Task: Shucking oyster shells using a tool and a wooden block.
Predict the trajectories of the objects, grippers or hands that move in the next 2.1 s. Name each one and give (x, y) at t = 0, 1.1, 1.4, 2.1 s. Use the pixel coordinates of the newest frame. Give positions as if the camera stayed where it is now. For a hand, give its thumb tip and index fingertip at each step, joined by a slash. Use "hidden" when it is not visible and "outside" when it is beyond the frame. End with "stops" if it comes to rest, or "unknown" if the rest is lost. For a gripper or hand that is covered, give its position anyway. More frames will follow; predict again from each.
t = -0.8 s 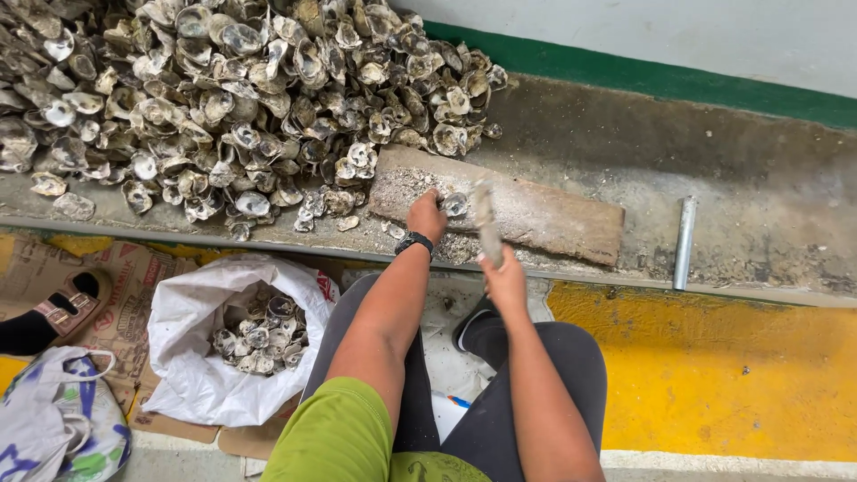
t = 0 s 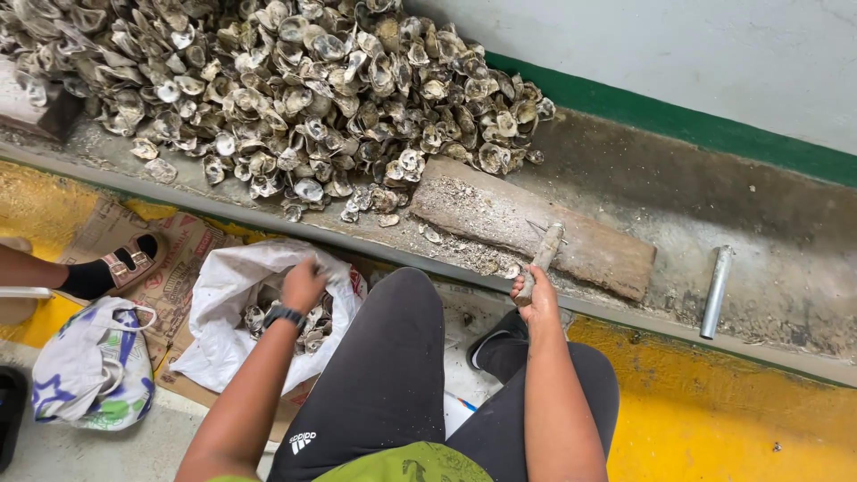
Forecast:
wooden shucking tool with metal spike: (541, 261) (543, 259) (549, 242) (540, 238)
oyster shell: hidden hidden (473, 175) (487, 209)
left hand: (329, 273)/(324, 263) (424, 149)/(430, 131) (470, 180)/(468, 177) (489, 210)/(478, 202)

